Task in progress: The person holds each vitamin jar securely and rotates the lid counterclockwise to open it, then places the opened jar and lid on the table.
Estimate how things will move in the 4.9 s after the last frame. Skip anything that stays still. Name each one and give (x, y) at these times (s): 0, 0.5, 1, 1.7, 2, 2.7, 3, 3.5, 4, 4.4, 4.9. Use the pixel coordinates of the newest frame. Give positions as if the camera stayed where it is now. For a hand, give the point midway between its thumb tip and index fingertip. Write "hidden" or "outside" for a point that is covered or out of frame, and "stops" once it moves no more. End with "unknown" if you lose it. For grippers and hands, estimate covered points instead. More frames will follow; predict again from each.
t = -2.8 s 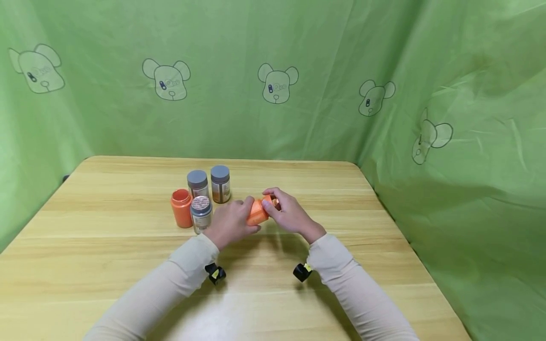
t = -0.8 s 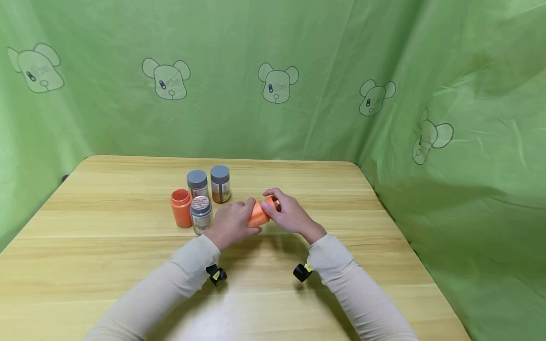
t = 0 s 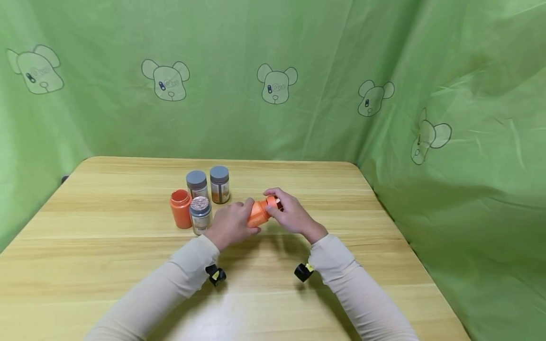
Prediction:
orange vitamin jar: (258, 214) (254, 214) (250, 216) (247, 215) (246, 218) (243, 211) (241, 210) (234, 207) stops
orange jar lid: (271, 203) (281, 198) (291, 199) (298, 197) (300, 199) stops
left hand: (270, 217) (266, 217) (263, 215) (261, 212) (262, 210) (253, 206) (258, 204) (249, 201) (222, 202) (211, 203) (215, 203)
right hand: (278, 201) (286, 196) (302, 200) (312, 200) (313, 203) (314, 204) (312, 195) (277, 186) (249, 177) (235, 177) (231, 177)

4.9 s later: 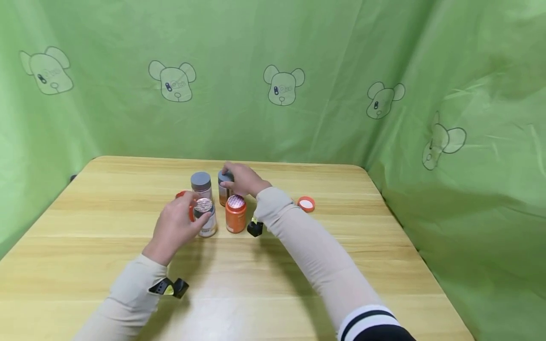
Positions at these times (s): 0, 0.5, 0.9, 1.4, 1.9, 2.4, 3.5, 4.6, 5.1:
clear vitamin jar with white label: (225, 193) (247, 193) (261, 206) (270, 220) (269, 223) (269, 218) (269, 222) stops
gray jar lid: (225, 176) (245, 177) (263, 188) (280, 201) (284, 207) (281, 208) (280, 215) stops
left hand: (219, 205) (228, 207) (245, 205) (270, 209) (281, 215) (288, 220) (286, 223) stops
right hand: (236, 179) (256, 178) (271, 187) (287, 198) (289, 201) (290, 203) (292, 207) stops

